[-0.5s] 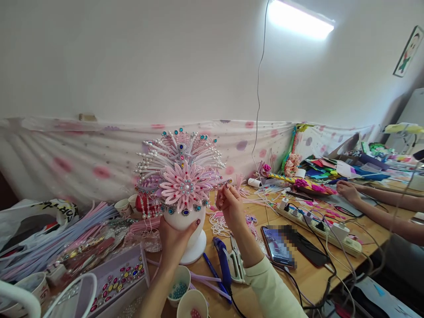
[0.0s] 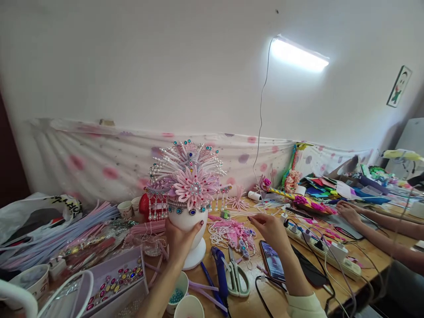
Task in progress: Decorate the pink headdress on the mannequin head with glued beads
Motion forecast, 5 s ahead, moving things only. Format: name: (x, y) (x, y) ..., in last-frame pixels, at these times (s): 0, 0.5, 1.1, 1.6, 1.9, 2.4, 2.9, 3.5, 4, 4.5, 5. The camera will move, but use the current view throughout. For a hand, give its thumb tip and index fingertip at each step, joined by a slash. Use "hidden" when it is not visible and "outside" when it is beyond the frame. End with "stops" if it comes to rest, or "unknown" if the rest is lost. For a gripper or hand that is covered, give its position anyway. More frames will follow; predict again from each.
right hand: (248, 217)/(250, 225) (243, 222)/(249, 240) (222, 260)/(221, 276) (215, 264)/(220, 280) (216, 262)/(211, 237) (175, 316)/(167, 305) (175, 278)/(178, 273) (209, 224)/(212, 221) (232, 210)/(232, 197) (210, 160)/(209, 148) (194, 161)/(189, 155)

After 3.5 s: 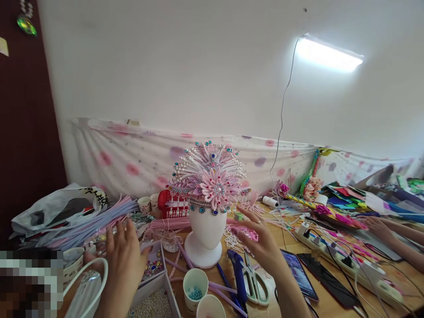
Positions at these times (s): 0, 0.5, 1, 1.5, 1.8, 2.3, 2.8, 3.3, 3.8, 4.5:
left hand: (148, 233)/(138, 230) (149, 220)/(144, 208) (178, 242)/(179, 232) (198, 229)/(182, 215) unknown
right hand: (235, 228)/(235, 224) (259, 215)/(257, 202) (237, 163)/(234, 150) (215, 163)/(210, 156) (216, 168)/(212, 160) (219, 167)/(212, 160) (216, 139)/(212, 139) (207, 150)/(207, 151) (207, 148)/(204, 147) (207, 151)/(209, 151)

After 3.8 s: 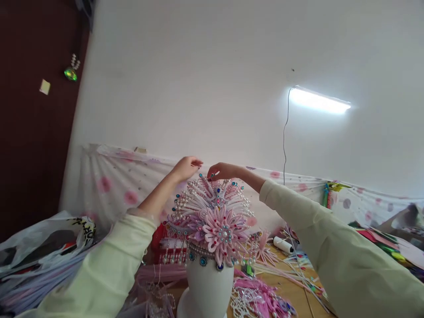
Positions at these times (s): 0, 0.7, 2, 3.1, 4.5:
left hand: (196, 167)/(202, 166) (208, 171)/(209, 175) (207, 182)/(204, 183) (206, 179)/(209, 176) (203, 180)/(210, 178)
right hand: (210, 180)/(207, 178) (211, 183)/(212, 182) (215, 181)/(216, 181) (210, 183)/(205, 179) (207, 191)/(211, 183)

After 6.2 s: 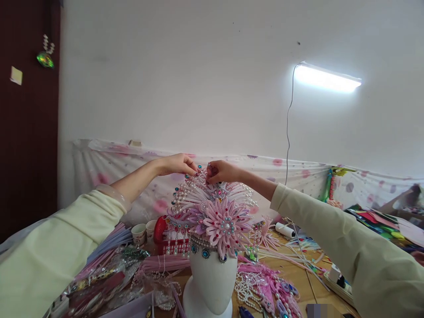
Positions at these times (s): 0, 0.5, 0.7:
left hand: (198, 178)/(196, 177) (201, 172)/(206, 171) (205, 171)/(211, 167)

